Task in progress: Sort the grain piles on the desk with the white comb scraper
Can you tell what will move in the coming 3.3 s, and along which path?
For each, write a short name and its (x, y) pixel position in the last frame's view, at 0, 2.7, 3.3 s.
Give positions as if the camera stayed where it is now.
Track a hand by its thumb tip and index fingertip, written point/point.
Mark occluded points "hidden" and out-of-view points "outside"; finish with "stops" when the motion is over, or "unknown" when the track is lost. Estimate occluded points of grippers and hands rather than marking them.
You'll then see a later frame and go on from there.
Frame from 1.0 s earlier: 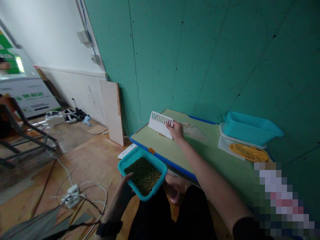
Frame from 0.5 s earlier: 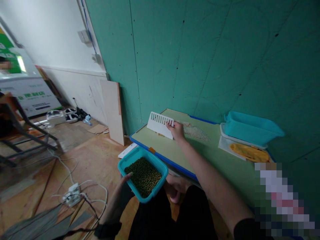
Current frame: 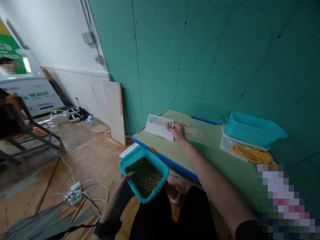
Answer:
white comb scraper: (159, 127) (179, 142) (165, 155)
teal tub of beans: (144, 173) (157, 179) hidden
left hand: (135, 171)/(136, 165) (147, 175)/(143, 167) unknown
right hand: (164, 125)/(165, 127) (188, 150)/(186, 153) (178, 160)/(173, 160)

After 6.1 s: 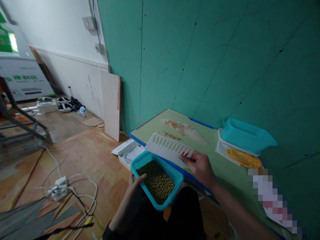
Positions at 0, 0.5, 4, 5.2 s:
white comb scraper: (169, 149) (183, 126) (203, 164) (183, 153)
teal tub of beans: (157, 179) hidden (165, 186) (156, 180)
right hand: (179, 153)/(177, 155) (187, 129)/(190, 132) (216, 177)/(208, 174) (194, 162)/(188, 160)

